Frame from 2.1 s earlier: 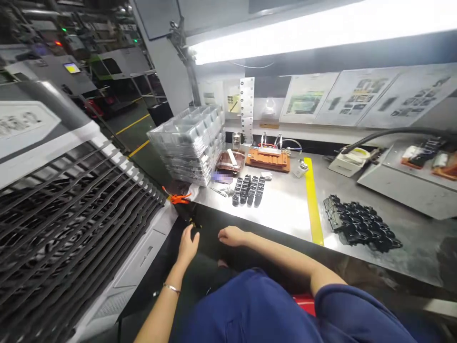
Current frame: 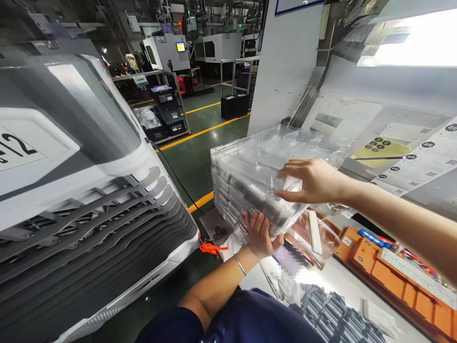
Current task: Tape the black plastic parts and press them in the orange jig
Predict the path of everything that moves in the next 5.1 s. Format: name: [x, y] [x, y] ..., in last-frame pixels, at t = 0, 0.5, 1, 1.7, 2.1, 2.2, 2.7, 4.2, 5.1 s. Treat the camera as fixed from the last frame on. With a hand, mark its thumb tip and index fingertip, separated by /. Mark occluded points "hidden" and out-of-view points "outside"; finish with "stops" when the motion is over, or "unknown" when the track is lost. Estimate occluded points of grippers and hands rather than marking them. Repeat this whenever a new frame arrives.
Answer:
clear plastic tray: [275, 164] [259, 102] [236, 14] [279, 165] [296, 164] [308, 169] [228, 152] stops
amber tape strip: hidden hidden hidden hidden hidden hidden hidden [338, 245] [364, 272]
left hand: [278, 234]/[268, 219] [277, 235]/[270, 219] [276, 234]/[269, 220] [256, 240]/[248, 219] [299, 221]/[300, 212] [303, 228]/[302, 214] [314, 257]/[312, 242] [325, 250]/[324, 247] [355, 274]/[354, 277]

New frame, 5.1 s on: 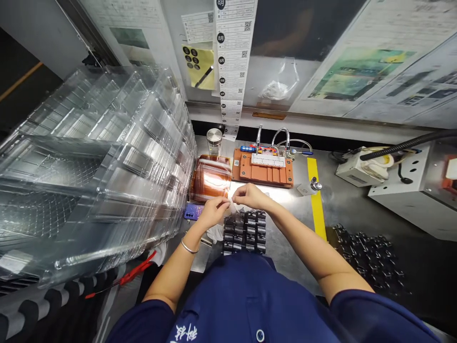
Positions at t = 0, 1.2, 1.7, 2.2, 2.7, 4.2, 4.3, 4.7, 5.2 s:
amber tape strip: [231, 197] [319, 194] [304, 198] [293, 178] [271, 163] [270, 162] [270, 162] [270, 162] hidden
black ribbed plastic part: [261, 232] [261, 232] [261, 232] [261, 232] [261, 232] [261, 230] [263, 221] [272, 183] [268, 164]
blue-handled valve lever: [307, 154] [319, 151] [313, 158] [308, 156] stops
left hand: [228, 203]/[229, 204] [308, 159]/[306, 160] [311, 157]/[311, 159] [284, 175]/[280, 185] unknown
right hand: [233, 200]/[233, 203] [318, 207]/[310, 208] [310, 207]/[306, 212] [307, 178]/[303, 180] [286, 168]/[288, 171] [267, 216]/[269, 211] unknown

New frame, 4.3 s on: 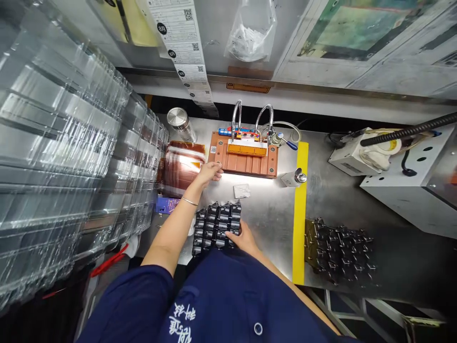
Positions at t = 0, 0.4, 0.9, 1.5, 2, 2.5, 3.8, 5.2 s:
black ribbed plastic part: [237, 215] [247, 176] [249, 151] [248, 154] [246, 195] outside outside outside
left hand: [222, 165]/[220, 168] [232, 171]/[232, 167] [242, 161]/[243, 156] [232, 150]/[228, 145] [225, 208]/[230, 203] unknown

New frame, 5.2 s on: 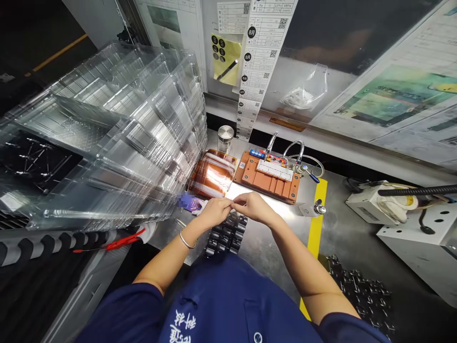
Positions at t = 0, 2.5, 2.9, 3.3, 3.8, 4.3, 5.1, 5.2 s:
amber tape strip: [231, 201] outside outside outside [320, 267] [281, 179] [279, 171] [279, 171]
right hand: [234, 204]/[232, 207] outside outside outside [313, 278]/[304, 278] [295, 188]/[294, 190] [291, 182]/[293, 185] [291, 182]/[293, 185]

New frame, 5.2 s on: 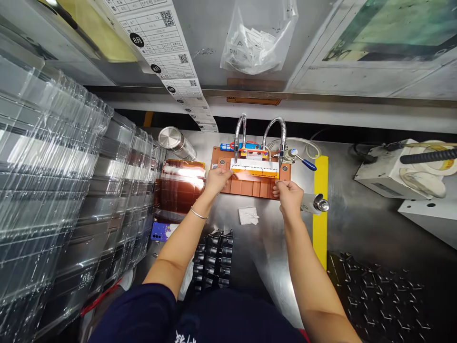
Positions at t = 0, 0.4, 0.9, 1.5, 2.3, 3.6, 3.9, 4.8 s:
black ribbed plastic part: [225, 258] [225, 258] [225, 258] [225, 258] [225, 258] [253, 220] [251, 186] [252, 170]
left hand: [233, 170]/[228, 177] [232, 166]/[226, 172] [234, 166]/[226, 171] [234, 167]/[227, 177] [233, 166]/[226, 174] [213, 195]/[215, 194] [244, 199]/[248, 193] [238, 178]/[227, 167]
right hand: [275, 180]/[278, 185] [274, 177]/[277, 182] [275, 177]/[278, 182] [275, 178]/[278, 183] [276, 177]/[278, 181] [257, 241]/[256, 225] [251, 200]/[245, 190] [274, 180]/[278, 167]

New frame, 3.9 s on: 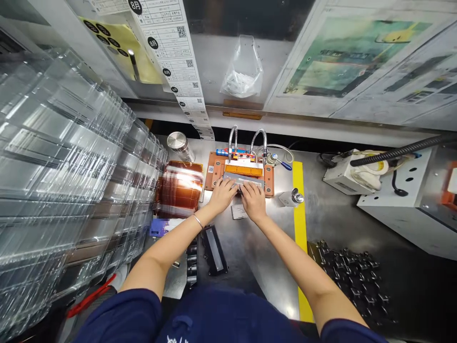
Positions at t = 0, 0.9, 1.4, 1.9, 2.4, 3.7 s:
black ribbed plastic part: [242, 184] [244, 172] [242, 220] outside outside outside
left hand: [236, 191]/[240, 187] [232, 175]/[222, 167] [221, 242]/[227, 237] unknown
right hand: [242, 193]/[237, 185] [260, 176]/[263, 167] [248, 240]/[242, 230] [213, 250]/[211, 239] [178, 221]/[176, 206] [167, 223]/[168, 219]

